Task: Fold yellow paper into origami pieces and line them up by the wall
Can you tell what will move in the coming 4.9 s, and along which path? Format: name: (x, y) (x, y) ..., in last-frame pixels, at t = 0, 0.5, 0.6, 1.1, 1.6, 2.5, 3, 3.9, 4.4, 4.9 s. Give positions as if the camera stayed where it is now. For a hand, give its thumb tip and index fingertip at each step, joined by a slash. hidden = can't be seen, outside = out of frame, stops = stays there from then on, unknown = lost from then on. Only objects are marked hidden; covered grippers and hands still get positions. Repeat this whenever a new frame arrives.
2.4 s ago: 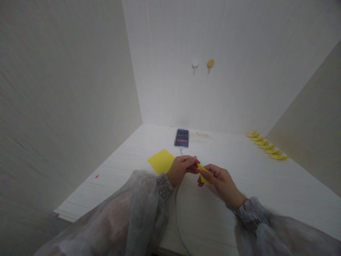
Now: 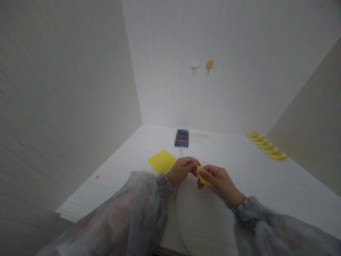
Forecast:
partly folded yellow origami paper: (204, 176) (202, 176) (200, 171) (205, 164) (203, 165) (199, 170) (199, 170) (200, 166) (203, 166) (203, 166)
left hand: (200, 162)/(200, 167) (200, 164)/(197, 169) (198, 161)/(195, 166) (198, 161)/(194, 162) (200, 167)/(197, 165) (201, 167)/(200, 170) (200, 164)/(201, 169) (203, 170)/(199, 167) (206, 178)/(200, 163) (206, 179)/(200, 165)
right hand: (201, 171)/(199, 176) (199, 174)/(197, 176) (198, 176)/(197, 174) (205, 168)/(210, 161) (202, 171)/(205, 163) (203, 168)/(205, 173) (203, 168)/(203, 172) (202, 165)/(202, 172) (206, 165)/(208, 174) (206, 164)/(208, 172)

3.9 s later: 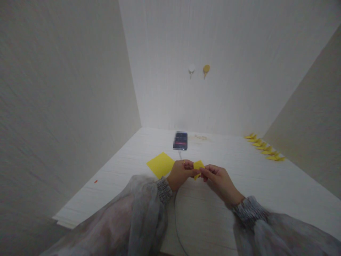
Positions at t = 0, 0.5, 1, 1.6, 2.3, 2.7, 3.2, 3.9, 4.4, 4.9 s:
partly folded yellow origami paper: (198, 169) (201, 169) (202, 169) (201, 171) (199, 178) (199, 180) (198, 181) (199, 183) (201, 186) (202, 187)
left hand: (201, 172)/(197, 169) (205, 180)/(198, 166) (205, 181)/(198, 167) (202, 174)/(198, 164) (198, 176)/(198, 171) (197, 175)/(197, 173) (192, 175)/(196, 175) (194, 179)/(199, 180) (196, 186)/(198, 185) (202, 188)/(200, 184)
right hand: (201, 168)/(201, 174) (204, 167)/(206, 176) (205, 166)/(207, 174) (202, 167)/(202, 170) (201, 174)/(201, 171) (202, 175)/(200, 173) (203, 175)/(201, 179) (205, 181)/(199, 185) (206, 181)/(204, 188) (207, 184)/(200, 183)

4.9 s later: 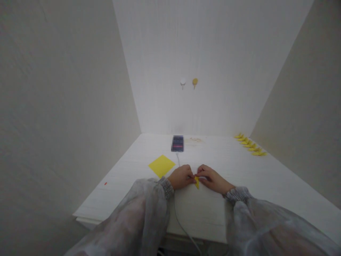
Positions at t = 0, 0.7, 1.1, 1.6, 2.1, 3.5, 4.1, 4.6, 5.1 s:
partly folded yellow origami paper: (197, 181) (196, 183) (196, 182) (195, 181) (196, 184) (195, 168) (194, 166) stops
left hand: (196, 183)/(195, 180) (196, 182)/(194, 182) (197, 183)/(196, 181) (199, 185)/(196, 181) (203, 195)/(197, 182) (197, 168)/(193, 167) (193, 161)/(193, 165) (195, 165)/(190, 160) (194, 164)/(189, 160)
right hand: (200, 179)/(195, 178) (202, 185)/(194, 181) (198, 185)/(195, 183) (197, 190)/(195, 184) (199, 180)/(197, 185) (198, 162)/(196, 168) (197, 165)/(197, 170) (199, 164)/(197, 163) (197, 166)/(197, 162)

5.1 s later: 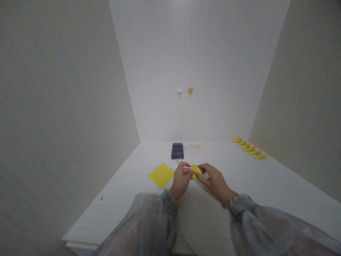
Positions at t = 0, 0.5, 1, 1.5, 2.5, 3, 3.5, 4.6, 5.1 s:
left hand: (195, 171)/(190, 167) (192, 169)/(189, 168) (190, 168)/(193, 166) (191, 170)/(194, 170) (193, 170)/(195, 172) (194, 171)/(196, 171) (199, 173)/(199, 170) (198, 176)/(194, 166) (192, 170)/(192, 164)
right hand: (198, 173)/(198, 169) (202, 169)/(198, 165) (202, 171)/(198, 169) (201, 179)/(196, 176) (201, 180)/(196, 178) (201, 181)/(195, 178) (203, 178)/(198, 175) (201, 174)/(196, 168) (196, 172)/(193, 168)

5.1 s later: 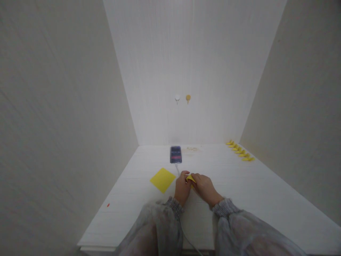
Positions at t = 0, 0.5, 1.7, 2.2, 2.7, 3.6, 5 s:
left hand: (190, 180)/(190, 174) (187, 181)/(188, 177) (193, 182)/(196, 176) (191, 182)/(194, 178) stops

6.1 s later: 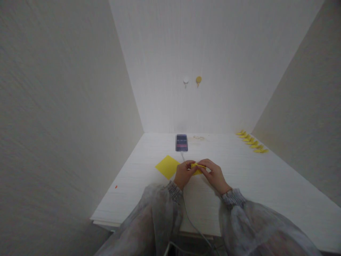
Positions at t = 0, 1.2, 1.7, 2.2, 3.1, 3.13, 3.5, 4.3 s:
left hand: (197, 167)/(196, 162) (199, 167)/(197, 157) (197, 166)/(193, 157) (195, 167)/(192, 156) (196, 167)/(196, 164) (196, 166)/(196, 163) (195, 164)/(195, 165) (197, 167)/(196, 166)

